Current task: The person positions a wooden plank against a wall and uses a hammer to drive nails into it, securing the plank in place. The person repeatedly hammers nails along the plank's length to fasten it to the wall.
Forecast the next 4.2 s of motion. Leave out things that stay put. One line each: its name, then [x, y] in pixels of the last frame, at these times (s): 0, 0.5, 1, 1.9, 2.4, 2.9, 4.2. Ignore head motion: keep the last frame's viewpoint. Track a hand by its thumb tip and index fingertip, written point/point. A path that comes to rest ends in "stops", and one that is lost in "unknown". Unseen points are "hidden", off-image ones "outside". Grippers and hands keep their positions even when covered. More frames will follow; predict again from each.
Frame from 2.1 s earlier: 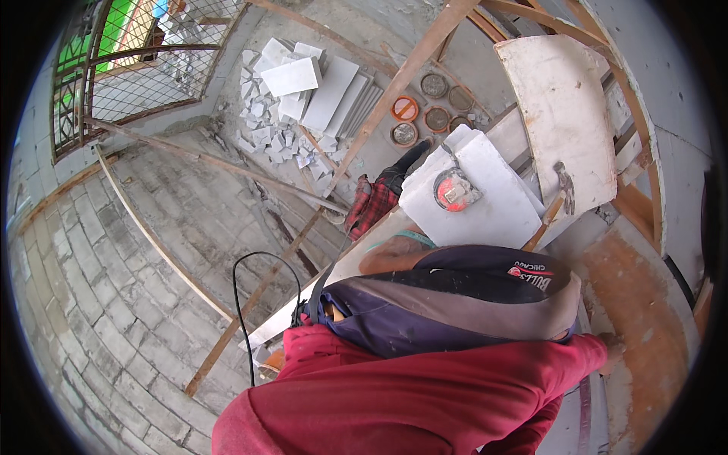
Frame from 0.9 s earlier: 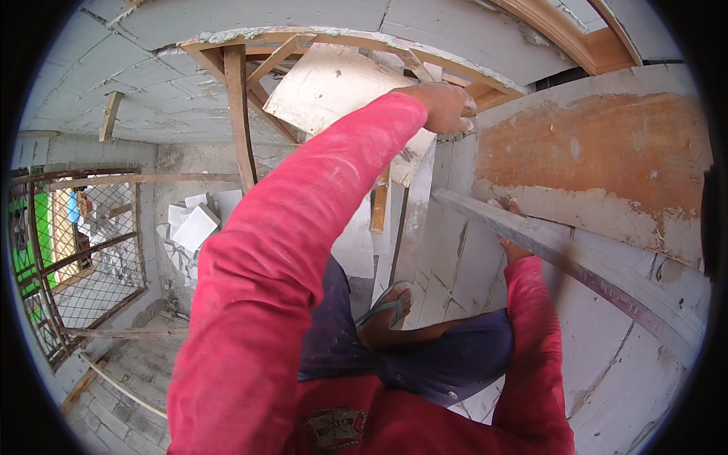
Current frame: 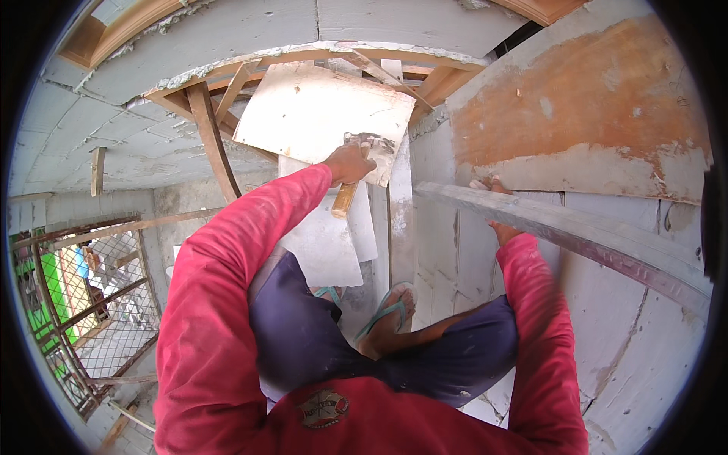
claw hammer with wooden handle: [353, 174] [309, 234] [306, 248] [301, 255] stops
white bucket of nails and tools: hidden hidden hidden [283, 295] [259, 313] [217, 318] [346, 119]
left hand: [374, 167]/[358, 152] [289, 251]/[307, 224] [299, 261]/[308, 238] [249, 340]/[244, 337] [249, 323]/[249, 329] [178, 315]/[184, 326] [293, 92]/[291, 90]
right hand: [496, 174]/[482, 179] [497, 174]/[483, 177] [486, 186]/[482, 177] unknown

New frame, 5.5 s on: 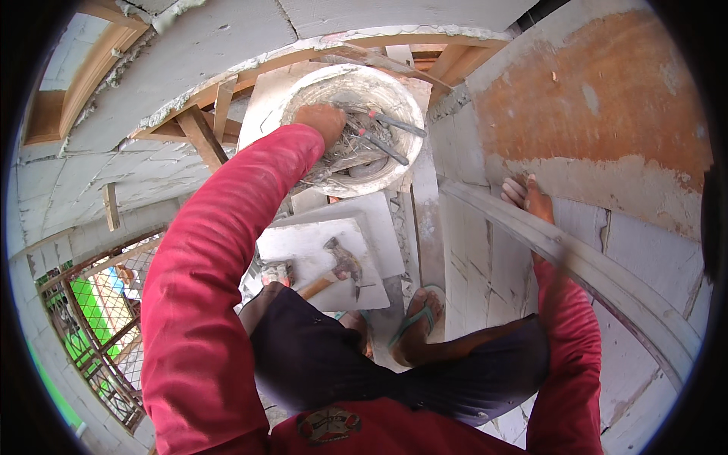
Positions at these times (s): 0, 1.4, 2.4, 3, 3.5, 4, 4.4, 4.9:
claw hammer with wooden handle: [323, 282] [323, 282] [323, 282] [323, 282] [323, 282] [323, 282] [345, 253] [428, 299]
left hand: [333, 137]/[329, 127] [508, 110]/[497, 106] [497, 134]/[495, 137] [501, 134]/[500, 139] stops
right hand: [532, 174]/[516, 181] [527, 170]/[510, 175] [530, 178]/[513, 188] [371, 315]/[367, 302] [345, 320]/[353, 303] [363, 307]/[369, 294] [370, 294]/[376, 272] [454, 281]/[462, 273]

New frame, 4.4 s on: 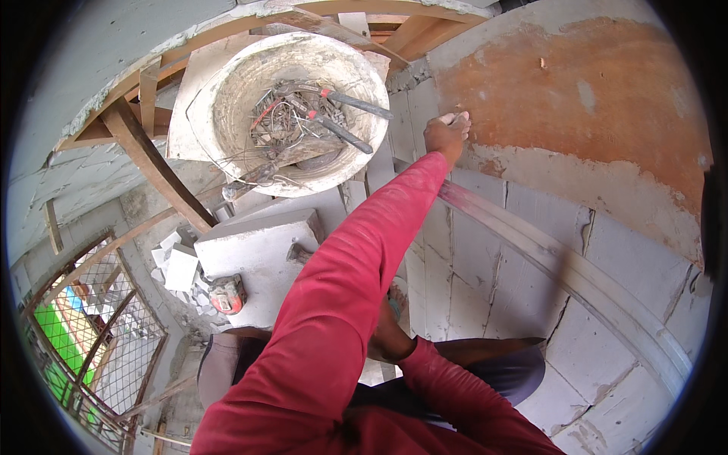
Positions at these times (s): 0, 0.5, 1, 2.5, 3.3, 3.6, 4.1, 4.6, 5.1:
claw hammer with wooden handle: [298, 256] [405, 303] [446, 344] [481, 150] [479, 147] [480, 147] [494, 156] [519, 173] [520, 179]
left hand: [466, 113]/[466, 116] [465, 114]/[464, 116] [465, 116]/[463, 116] [465, 126]/[460, 122] [467, 122]/[461, 120] [468, 124]/[460, 122] [462, 125]/[457, 118] [457, 128]/[454, 116] [656, 65]/[652, 43]
right hand: [333, 301]/[335, 274] [423, 278]/[430, 268] [466, 322]/[458, 305] [484, 192]/[488, 159] [483, 191]/[487, 159] [481, 191]/[485, 159] [486, 199]/[493, 178] [481, 204]/[495, 189] [476, 202]/[491, 187]

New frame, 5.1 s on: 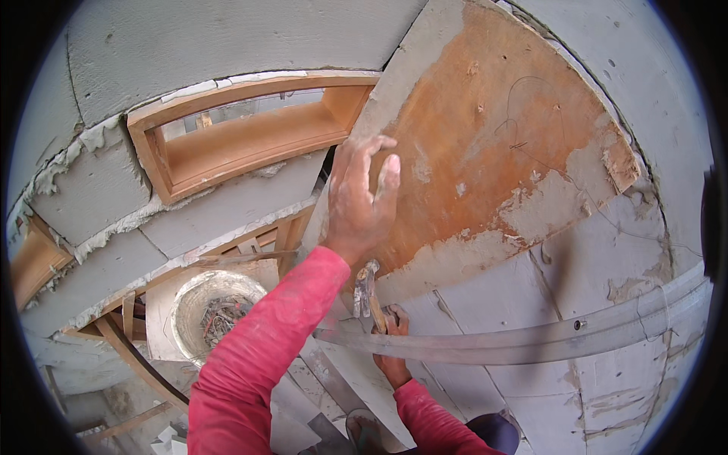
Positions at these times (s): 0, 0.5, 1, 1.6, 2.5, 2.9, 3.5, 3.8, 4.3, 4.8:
claw hammer with wooden handle: [374, 305] [370, 310] [377, 305] [380, 303] [341, 304] [349, 291] [363, 280] [367, 278] [371, 280] [338, 299]
right hand: [374, 331]/[379, 315] [374, 336]/[380, 320] [376, 332]/[381, 316] [376, 333]/[380, 316] [361, 321]/[363, 310] [367, 313]/[370, 301] [371, 309]/[374, 294] [377, 306]/[378, 290] [375, 302]/[379, 293] [366, 319]/[359, 297]

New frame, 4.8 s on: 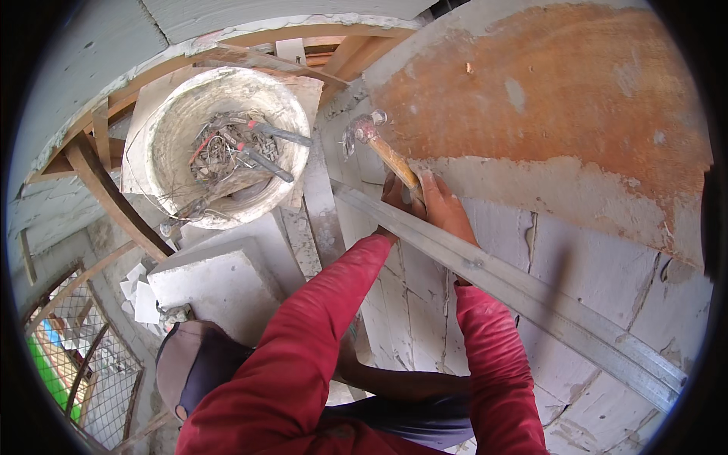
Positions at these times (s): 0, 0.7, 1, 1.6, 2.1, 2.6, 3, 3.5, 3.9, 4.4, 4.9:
claw hammer with wooden handle: [392, 159] [394, 147] [397, 141] [396, 127] [405, 138] [403, 129] [401, 128] [405, 144] [401, 155] [408, 160] [400, 164]
right hand: [416, 199]/[421, 168] [426, 188]/[415, 146] [439, 180]/[412, 142] [452, 178]/[419, 138] [455, 186]/[418, 142] [455, 186]/[422, 139] [454, 188]/[419, 142] [442, 199]/[422, 152] [431, 212]/[417, 173] [430, 217]/[419, 180] [420, 217]/[412, 177]

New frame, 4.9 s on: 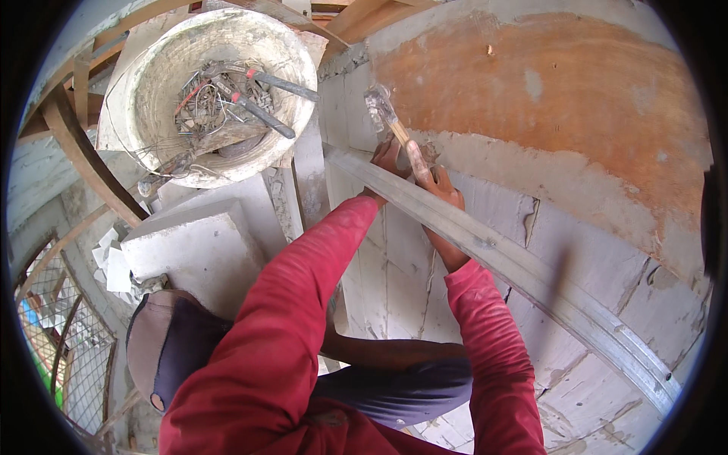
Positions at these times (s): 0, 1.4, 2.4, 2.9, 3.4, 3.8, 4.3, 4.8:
claw hammer with wooden handle: [400, 133] [405, 135] [400, 133] [403, 128] [403, 131] [415, 135] [423, 172] [396, 257]
left hand: [413, 167]/[399, 135] [410, 162]/[400, 140] [414, 168]/[398, 132] [412, 163]/[400, 131] [412, 168]/[399, 132] [419, 168]/[399, 127] [398, 211]/[392, 191] [370, 220]/[362, 203]
right hand: [415, 189]/[413, 148] [416, 188]/[415, 147] [406, 186]/[410, 143] [411, 182]/[416, 141] [409, 184]/[416, 141] [417, 180]/[430, 142] [429, 224]/[427, 232] [410, 278]/[404, 273]

